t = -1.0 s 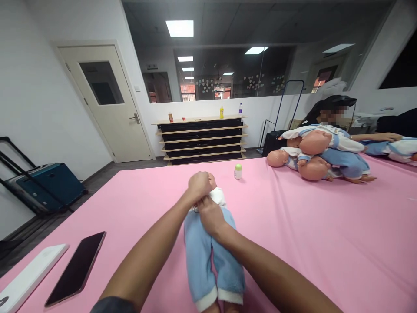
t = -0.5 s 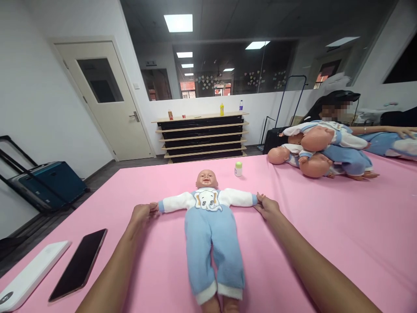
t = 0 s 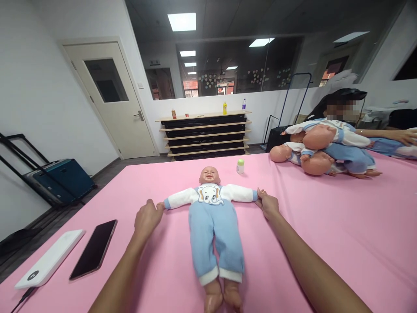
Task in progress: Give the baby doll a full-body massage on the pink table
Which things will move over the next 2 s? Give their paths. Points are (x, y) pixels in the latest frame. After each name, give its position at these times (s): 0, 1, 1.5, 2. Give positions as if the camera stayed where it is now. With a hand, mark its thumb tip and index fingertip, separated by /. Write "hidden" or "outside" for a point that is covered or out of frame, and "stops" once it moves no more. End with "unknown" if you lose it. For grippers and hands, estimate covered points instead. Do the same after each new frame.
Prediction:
left hand: (165, 204)/(159, 208) (188, 293)/(189, 284) unknown
right hand: (257, 191)/(259, 194) (257, 192)/(258, 195) (257, 192)/(259, 194) (236, 179)/(235, 177)

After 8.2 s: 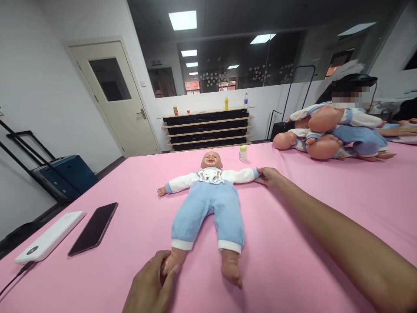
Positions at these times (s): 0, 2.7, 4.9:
left hand: (175, 264)/(175, 259) (170, 165)/(168, 165) (197, 165)/(196, 163)
right hand: (257, 169)/(257, 169) (262, 215)/(263, 211) (246, 198)/(242, 196)

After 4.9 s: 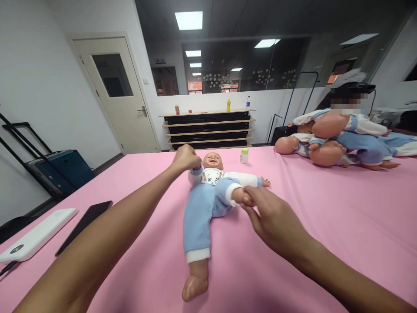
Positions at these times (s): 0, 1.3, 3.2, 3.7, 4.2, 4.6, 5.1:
baby doll in blue and white outfit: (208, 196) (212, 195) (208, 203) (215, 196) (215, 196) (216, 197) (216, 199)
left hand: (197, 165)/(196, 163) (178, 164)/(176, 165) (226, 171)/(226, 168) unknown
right hand: (249, 203)/(244, 201) (272, 225)/(271, 219) (222, 194)/(219, 195) (270, 230)/(277, 235) (267, 261)/(276, 272) (263, 269)/(264, 262) (247, 273)/(252, 245)

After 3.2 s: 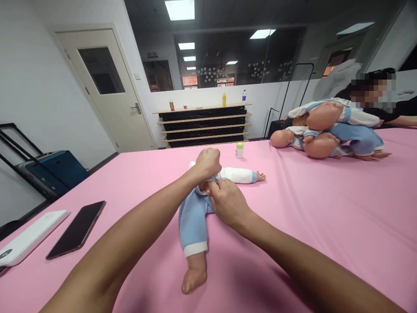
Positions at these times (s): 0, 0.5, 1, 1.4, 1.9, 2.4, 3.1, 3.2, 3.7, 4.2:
baby doll in blue and white outfit: (201, 200) (206, 192) (208, 192) (209, 193) (208, 196) (208, 195) (208, 192) stops
right hand: (214, 190)/(211, 191) (260, 224)/(267, 229) (259, 255)/(267, 264) (254, 262)/(255, 255) (239, 267)/(244, 240) (247, 268)/(246, 237) (245, 183)/(237, 171) (245, 184)/(238, 175) (255, 180)/(253, 174) (250, 166)/(252, 163)

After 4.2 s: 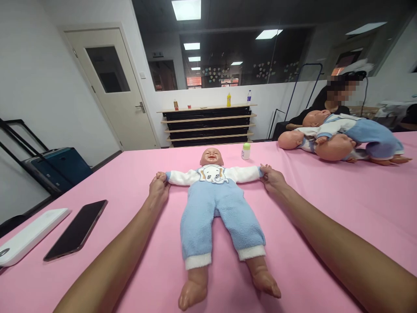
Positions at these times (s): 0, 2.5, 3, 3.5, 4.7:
right hand: (260, 168)/(262, 165) (266, 167)/(263, 165) (270, 166)/(263, 167) (269, 166)/(262, 169) (264, 166)/(262, 166)

